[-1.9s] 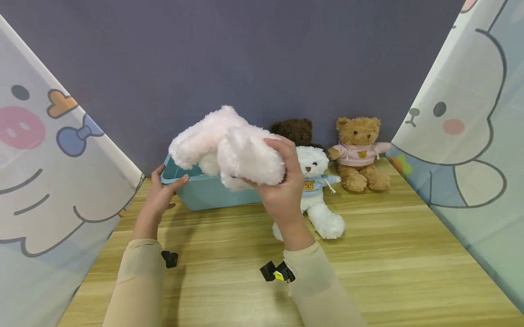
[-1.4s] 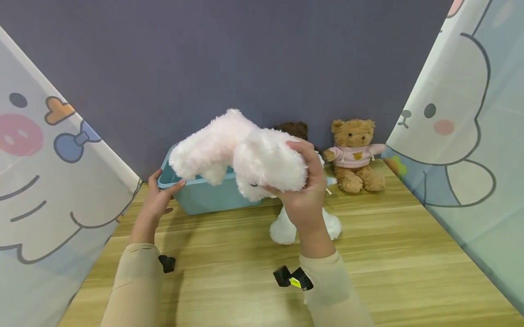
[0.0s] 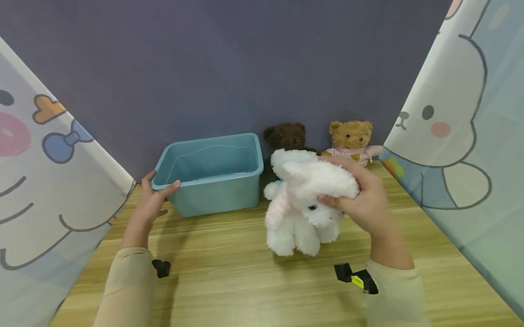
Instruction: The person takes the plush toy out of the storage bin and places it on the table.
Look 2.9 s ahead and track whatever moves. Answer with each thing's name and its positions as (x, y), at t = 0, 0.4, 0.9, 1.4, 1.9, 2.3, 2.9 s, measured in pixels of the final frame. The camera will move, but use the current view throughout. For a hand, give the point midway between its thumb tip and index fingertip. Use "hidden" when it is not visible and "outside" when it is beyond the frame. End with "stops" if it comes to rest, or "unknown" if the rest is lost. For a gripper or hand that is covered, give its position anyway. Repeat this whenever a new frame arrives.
pale pink fluffy plush toy: (305, 202) (350, 189) (391, 163) (374, 188) (368, 196) (364, 188) (363, 186)
right hand: (322, 179) (378, 163) (415, 132) (378, 158) (371, 170) (369, 156) (369, 150)

